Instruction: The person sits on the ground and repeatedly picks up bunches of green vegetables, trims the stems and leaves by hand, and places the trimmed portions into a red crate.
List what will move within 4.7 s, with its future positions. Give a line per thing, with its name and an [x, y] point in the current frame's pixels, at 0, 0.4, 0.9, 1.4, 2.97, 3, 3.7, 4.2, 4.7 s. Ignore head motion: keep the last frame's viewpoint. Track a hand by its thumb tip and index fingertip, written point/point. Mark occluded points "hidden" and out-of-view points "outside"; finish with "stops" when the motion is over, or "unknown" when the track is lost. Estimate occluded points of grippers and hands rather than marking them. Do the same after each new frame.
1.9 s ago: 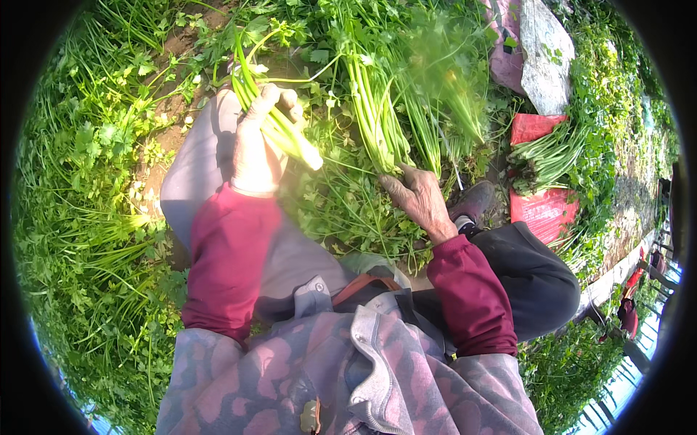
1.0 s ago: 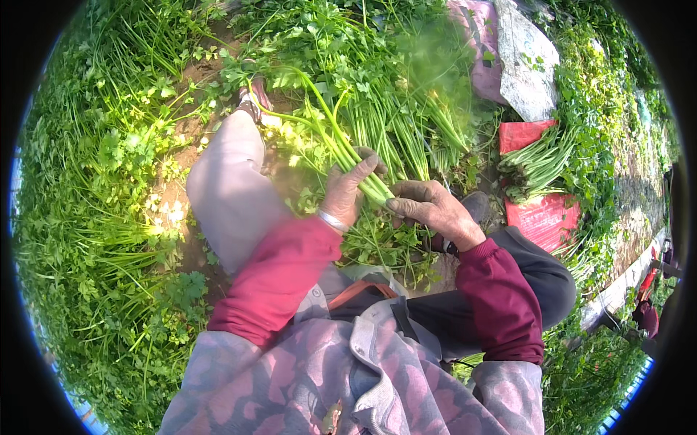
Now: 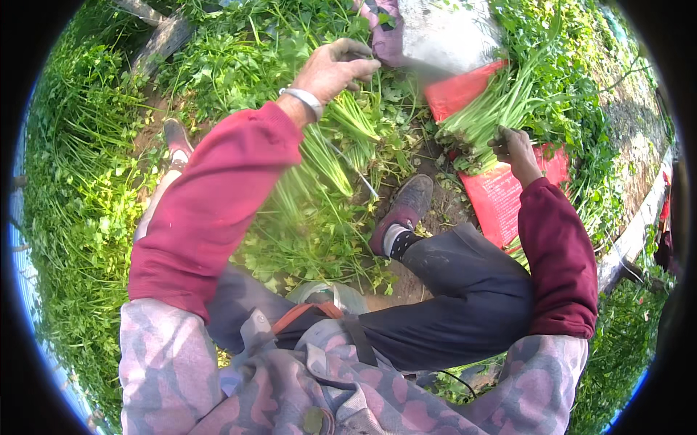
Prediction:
celery bunch: [503, 109] [475, 98] hidden hidden hidden hidden hidden hidden hidden
celery bunch with roots: [285, 190] [285, 190] [280, 175] [263, 181] [257, 182] [258, 182] [251, 188] [253, 191] [211, 173]
left hand: [375, 61]/[367, 53] [227, 149]/[231, 145] [195, 153]/[203, 147] [220, 165]/[226, 159] [272, 194]/[266, 180] [271, 192]/[264, 179] [258, 189]/[260, 175] [264, 184]/[267, 175] [215, 139]/[229, 136]
right hand: [500, 131]/[496, 140] [425, 119]/[427, 122] [297, 216]/[314, 203] [285, 212]/[294, 205] [293, 222]/[298, 218] [296, 222]/[301, 218] [277, 215]/[278, 213] [301, 253]/[313, 247] [271, 225]/[271, 230]

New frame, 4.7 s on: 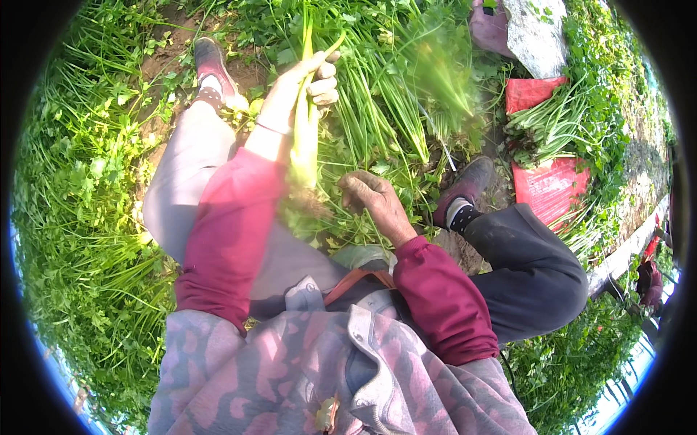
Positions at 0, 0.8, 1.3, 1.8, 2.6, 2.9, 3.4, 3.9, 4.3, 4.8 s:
celery bunch with roots: [306, 103] [222, 147] [295, 154] [274, 148] [100, 324] [158, 175] [210, 123] [289, 135] [312, 122] [307, 130]
left hand: [310, 61]/[329, 63] [233, 99]/[253, 97] [305, 139]/[313, 140] [280, 99]/[308, 102] [35, 242]/[37, 226] [105, 147]/[112, 122] [191, 85]/[199, 75] [306, 121]/[306, 117] [329, 119]/[331, 117] [323, 124]/[320, 126]
right hand: [354, 180]/[345, 186] [376, 176]/[372, 181] [373, 215]/[368, 224] [309, 262]/[309, 244] [352, 229]/[352, 221] [368, 206]/[371, 201] [349, 163]/[365, 155] [359, 162]/[355, 161] [362, 176]/[364, 178] [367, 169]/[371, 177]

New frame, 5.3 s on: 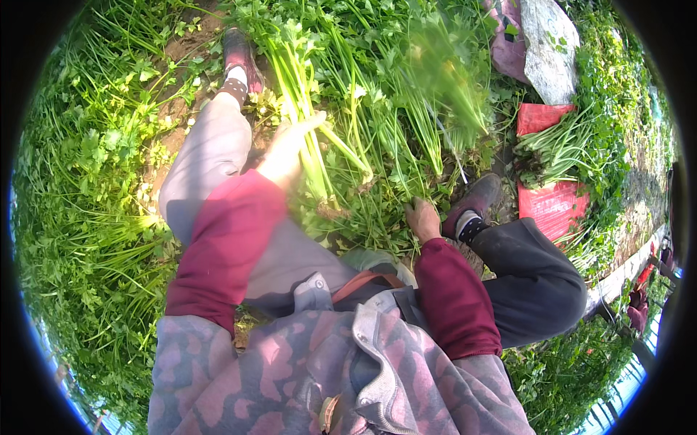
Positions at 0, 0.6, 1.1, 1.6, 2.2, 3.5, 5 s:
celery bunch with roots: [306, 128] [301, 136] [301, 138] [295, 133] [297, 131] [339, 154] [469, 103]
left hand: [321, 114]/[320, 116] [313, 126]/[315, 128] [315, 124]/[315, 123] [309, 118]/[308, 117] [312, 118]/[310, 119] [349, 138]/[363, 132] [217, 98]/[248, 80]
right hand: [405, 206]/[413, 206] [377, 159]/[357, 168] [361, 161]/[354, 159] [405, 215]/[409, 199] [374, 225]/[377, 212] [362, 212]/[351, 218] [515, 167]/[500, 149]

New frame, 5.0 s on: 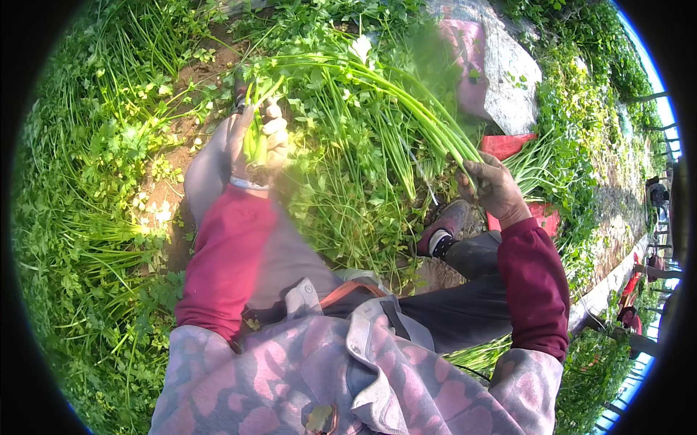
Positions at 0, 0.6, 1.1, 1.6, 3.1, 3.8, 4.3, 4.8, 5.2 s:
celery bunch with roots: [425, 114] [434, 147] [468, 133] [360, 200] [514, 176] [498, 344] [594, 314] [531, 289] [543, 268]
left hand: [249, 103]/[273, 95] [381, 195]/[383, 188] [368, 200]/[374, 196] [375, 196]/[377, 191] [415, 59]/[439, 71] [477, 146]/[472, 136] [382, 149]/[378, 146] [369, 157]/[363, 154] [327, 139]/[323, 141]
right hand: [466, 161]/[455, 153] [453, 194]/[445, 180] [509, 171]/[492, 165] unknown

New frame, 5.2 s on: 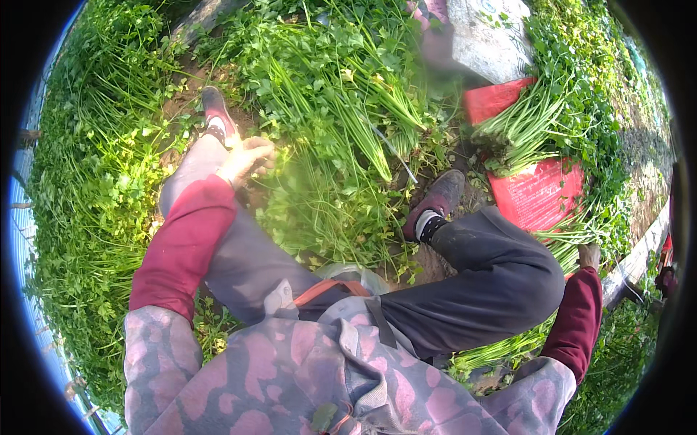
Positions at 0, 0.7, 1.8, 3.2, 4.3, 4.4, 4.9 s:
celery bunch with thick stalks: hidden hidden [302, 144] [295, 152] [224, 161] [230, 154] [247, 159]
celery plant: hidden hidden hidden [321, 139] [321, 139] [321, 139] [283, 126]
left hand: [272, 144]/[273, 145] [233, 135]/[242, 131] [314, 189]/[316, 180] [310, 148]/[309, 145] [235, 132]/[242, 134] [235, 133]/[243, 137] [252, 136]/[258, 141]
right hand: [579, 241]/[579, 248] [367, 180]/[382, 150] [297, 252]/[294, 239] [306, 181]/[308, 180] [326, 233]/[335, 218] [334, 190]/[349, 184] [301, 174]/[305, 168]

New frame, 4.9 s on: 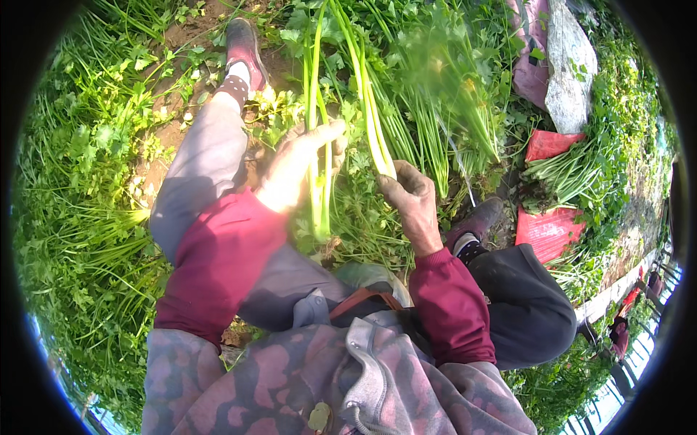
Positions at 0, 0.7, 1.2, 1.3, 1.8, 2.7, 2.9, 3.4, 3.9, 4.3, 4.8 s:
celery bunch with thick stalks: [317, 152] [345, 161] [316, 163] [314, 154] [325, 152] [348, 163] [350, 165] [316, 167] [271, 163] [308, 186] [366, 175]
celery plant: [370, 114] [356, 183] hidden hidden hidden hidden hidden hidden hidden hidden hidden
celery plant: [401, 133] [401, 133] [401, 133] [401, 133] [401, 133] [401, 133] [401, 133] [401, 133] [392, 123] [401, 146] [383, 172]
left hand: [334, 121]/[337, 129] [356, 153]/[357, 152] [318, 125]/[334, 123] [320, 119]/[332, 122] [337, 128]/[344, 127] [362, 157]/[365, 158] [364, 159]/[365, 156] [331, 142]/[341, 131] [271, 125]/[290, 102] [317, 168]/[326, 153] [374, 168]/[377, 166]
right hand: [380, 185]/[379, 173] [363, 240]/[367, 224] [386, 195]/[395, 181] [405, 183]/[416, 169] [409, 186]/[418, 180] [365, 236]/[372, 211] [375, 244]/[377, 228] [394, 208]/[403, 192] [417, 176]/[424, 167] [430, 202]/[437, 204] [388, 250]/[400, 239]

